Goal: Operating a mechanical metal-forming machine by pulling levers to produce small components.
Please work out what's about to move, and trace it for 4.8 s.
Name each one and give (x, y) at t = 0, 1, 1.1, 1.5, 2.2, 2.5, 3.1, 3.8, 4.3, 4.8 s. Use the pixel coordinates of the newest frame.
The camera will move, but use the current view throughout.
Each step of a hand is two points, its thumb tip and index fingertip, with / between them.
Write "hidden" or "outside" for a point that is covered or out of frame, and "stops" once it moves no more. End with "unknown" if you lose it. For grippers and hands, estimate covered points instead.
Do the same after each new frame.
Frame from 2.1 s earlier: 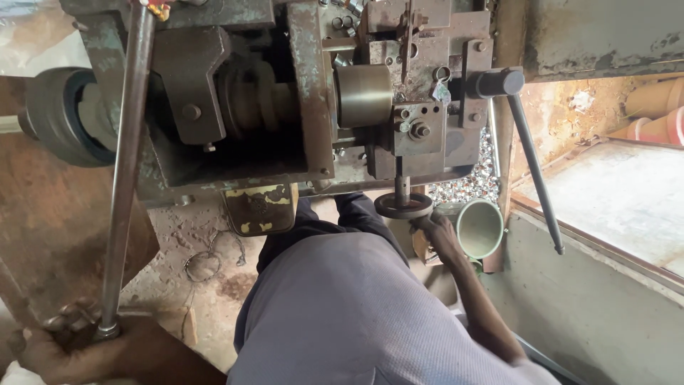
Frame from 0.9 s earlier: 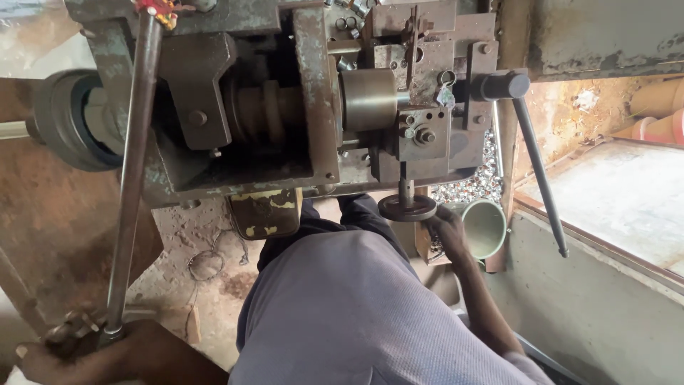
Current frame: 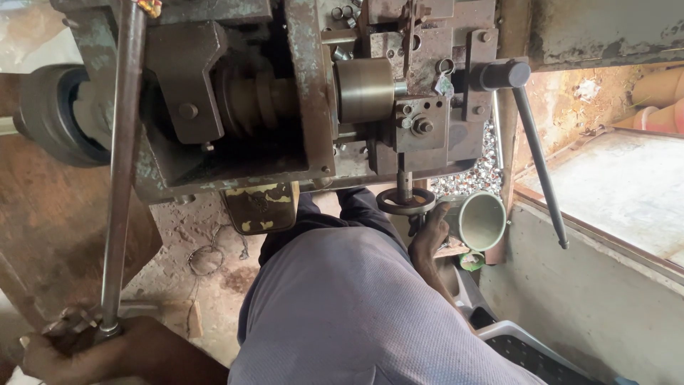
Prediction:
long steel lever: (122, 168) (129, 169) (129, 170) (135, 170) (127, 171) (126, 170) (125, 171) (144, 170) (118, 173) (123, 171)
left hand: (72, 319)/(40, 333) (59, 336)/(61, 325) (62, 334)/(50, 327) (85, 322)/(42, 341) (36, 353)/(59, 326) (47, 360)/(52, 325) (60, 345)/(43, 329) (114, 308)/(69, 339) (20, 366)/(34, 338) (68, 341)/(33, 340)
right hand: (450, 205)/(417, 211) (424, 213)/(415, 216) (406, 224)/(396, 223) (394, 206)/(389, 199) (422, 207)/(408, 212) (455, 203)/(427, 219) (383, 204)/(385, 204) (395, 204)/(390, 199) (394, 215)/(394, 203) (447, 205)/(417, 215)

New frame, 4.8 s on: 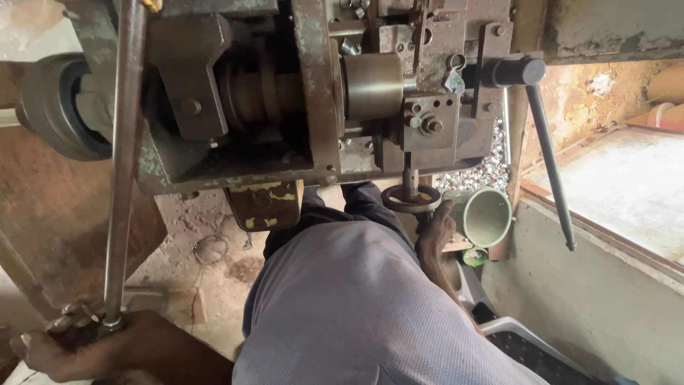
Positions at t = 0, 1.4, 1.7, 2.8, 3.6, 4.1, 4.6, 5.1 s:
long steel lever: (123, 165) (138, 163) (123, 164) (120, 168) (130, 166) (125, 163) stops
left hand: (69, 335)/(35, 333) (23, 363)/outside (29, 351)/(48, 322) (67, 331)/(25, 338) (107, 306)/(51, 336) (32, 350)/(48, 319) (45, 347)/(51, 320) (51, 342)/(48, 321)
right hand: (452, 202)/(422, 211) (401, 201)/(392, 194) (400, 210)/(400, 199) (457, 197)/(425, 209) (395, 207)/(385, 202) (425, 206)/(424, 196) (443, 200)/(415, 207) (459, 201)/(429, 217)

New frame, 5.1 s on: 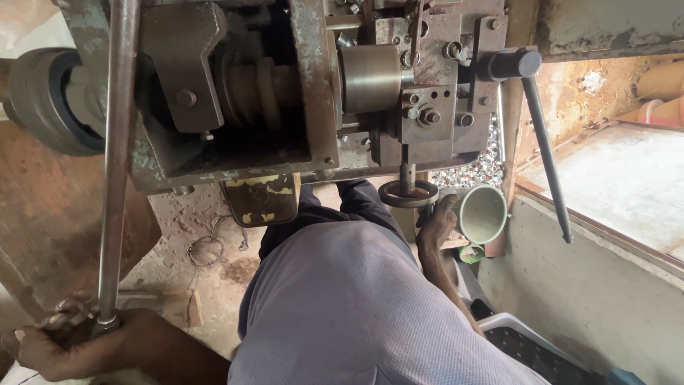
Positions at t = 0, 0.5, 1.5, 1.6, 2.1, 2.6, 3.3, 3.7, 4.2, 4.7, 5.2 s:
left hand: (40, 340)/(37, 319) (68, 302)/(24, 329) (26, 347)/(35, 321) (56, 322)/(23, 332) (48, 332)/(18, 332) (61, 318)/(22, 332) (86, 306)/(44, 330) (55, 314)/(14, 333) (51, 346)/(19, 330) (23, 355)/(25, 322) (37, 340)/(31, 323)
right hand: (458, 197)/(428, 214) (398, 192)/(397, 194) (396, 198)/(399, 191) (385, 206)/(386, 199) (452, 198)/(420, 210) (457, 196)/(428, 211) (385, 207)/(382, 202) (400, 210)/(395, 210) (429, 197)/(410, 210) (456, 198)/(423, 209) (388, 197)/(389, 198)

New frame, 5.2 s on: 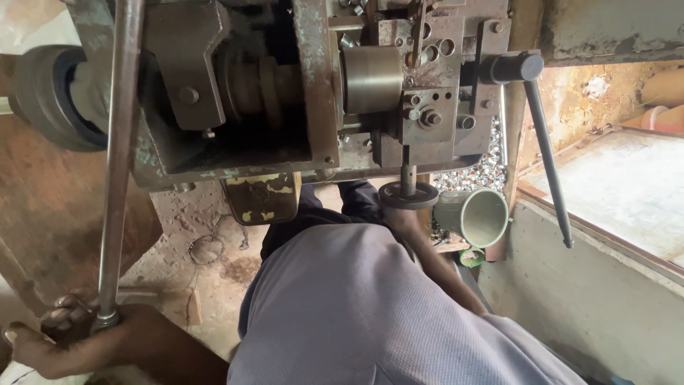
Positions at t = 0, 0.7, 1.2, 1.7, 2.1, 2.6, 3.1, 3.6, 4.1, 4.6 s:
left hand: (33, 341)/(28, 324) (62, 313)/(11, 344) (60, 311)/(13, 341) (66, 313)/(13, 342) (37, 348)/(20, 327) (75, 303)/(24, 334) (57, 316)/(11, 341) (25, 354)/(41, 318) (28, 356)/(31, 321) (50, 344)/(26, 328)
right hand: (387, 198)/(388, 199) (384, 209)/(381, 206) (405, 203)/(397, 202) (453, 196)/(423, 213) (402, 197)/(397, 202) (386, 206)/(383, 202) (410, 212)/(407, 209) (428, 198)/(409, 209) (454, 199)/(422, 210) (425, 197)/(411, 210)

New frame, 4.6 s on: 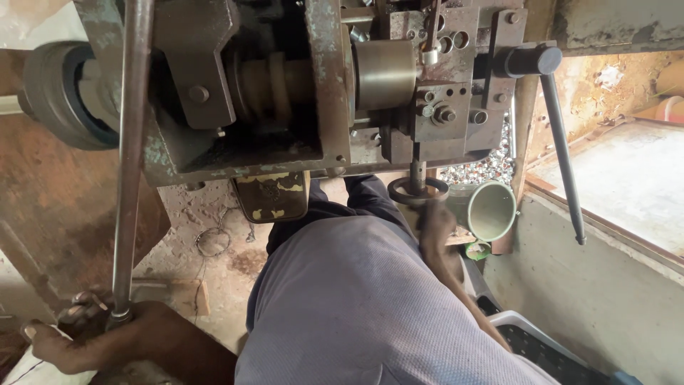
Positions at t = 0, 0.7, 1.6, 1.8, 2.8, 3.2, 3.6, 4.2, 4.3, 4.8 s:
left hand: (58, 337)/(33, 319) (115, 298)/(68, 319) (31, 346)/(48, 314) (70, 318)/(26, 333) (63, 316)/(26, 323) (58, 316)/(29, 320) (82, 304)/(19, 332) (30, 350)/(32, 311) (36, 351)/(30, 314) (61, 328)/(25, 325)
right hand: (434, 193)/(419, 205) (404, 193)/(400, 181) (445, 195)/(420, 207) (457, 194)/(422, 203) (391, 192)/(392, 198) (402, 212)/(394, 209) (394, 201)/(391, 195) (430, 198)/(412, 210) (448, 194)/(422, 209) (467, 195)/(434, 210)

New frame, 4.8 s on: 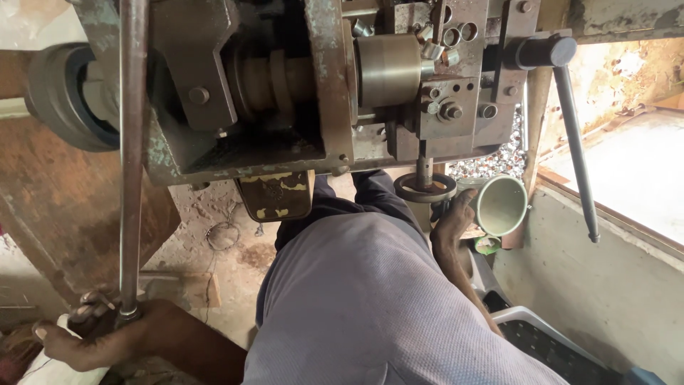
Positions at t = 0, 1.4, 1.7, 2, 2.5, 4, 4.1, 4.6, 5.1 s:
left hand: (75, 326)/(41, 323) (86, 306)/(34, 334) (52, 347)/(45, 312) (42, 335)/(75, 316) (71, 328)/(52, 316) (55, 329)/(46, 316) (64, 325)/(42, 319) (48, 344)/(59, 311) (50, 342)/(43, 310)
right hand: (478, 191)/(444, 207) (405, 204)/(404, 199) (401, 200)/(405, 189) (450, 192)/(428, 202) (476, 191)/(442, 204) (422, 201)/(419, 198) (428, 193)/(426, 184) (467, 186)/(436, 196) (479, 186)/(450, 202)

